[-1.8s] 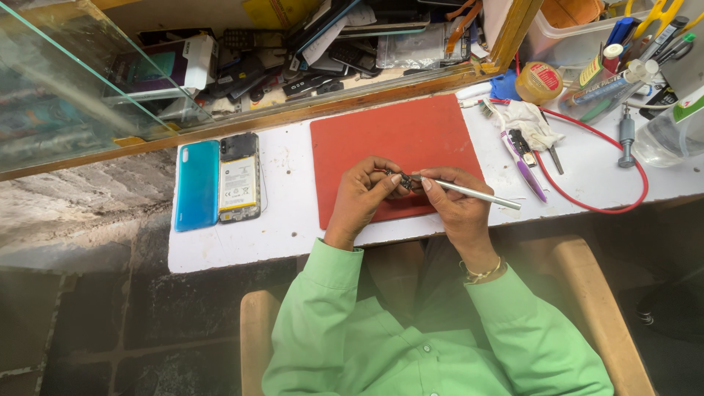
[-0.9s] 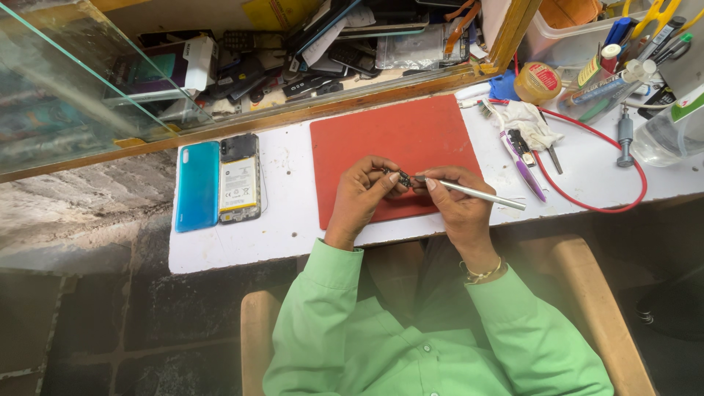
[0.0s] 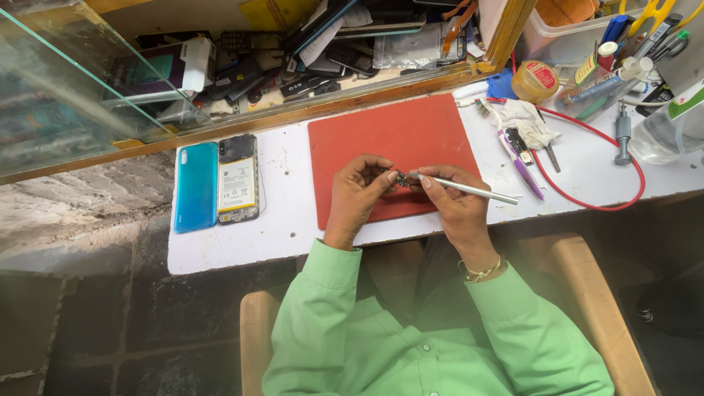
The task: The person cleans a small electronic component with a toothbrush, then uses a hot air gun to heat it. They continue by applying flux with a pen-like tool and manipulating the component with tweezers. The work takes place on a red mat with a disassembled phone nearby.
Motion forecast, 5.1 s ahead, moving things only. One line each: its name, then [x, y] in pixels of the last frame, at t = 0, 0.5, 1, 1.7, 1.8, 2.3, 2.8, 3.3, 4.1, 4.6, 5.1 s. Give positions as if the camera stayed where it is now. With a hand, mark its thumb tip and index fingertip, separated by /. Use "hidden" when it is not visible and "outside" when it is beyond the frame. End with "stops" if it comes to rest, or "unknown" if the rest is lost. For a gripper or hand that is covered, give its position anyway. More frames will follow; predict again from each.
silver precision knife: [464, 188] [463, 188] [463, 188] [464, 186] [464, 185] [455, 198] stops
right hand: [426, 179]/[423, 170] [425, 180]/[422, 170] [425, 179]/[421, 171] [430, 175]/[426, 163] [429, 175]/[426, 163] [421, 186]/[421, 173] stops

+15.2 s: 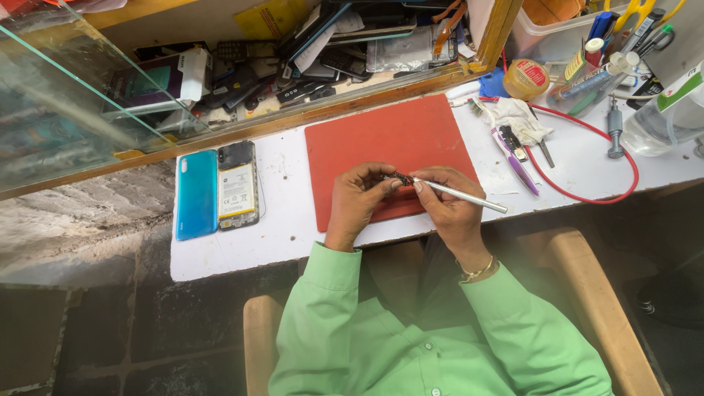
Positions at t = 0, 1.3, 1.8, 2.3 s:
small black circuit board: [401, 178] [391, 169] stops

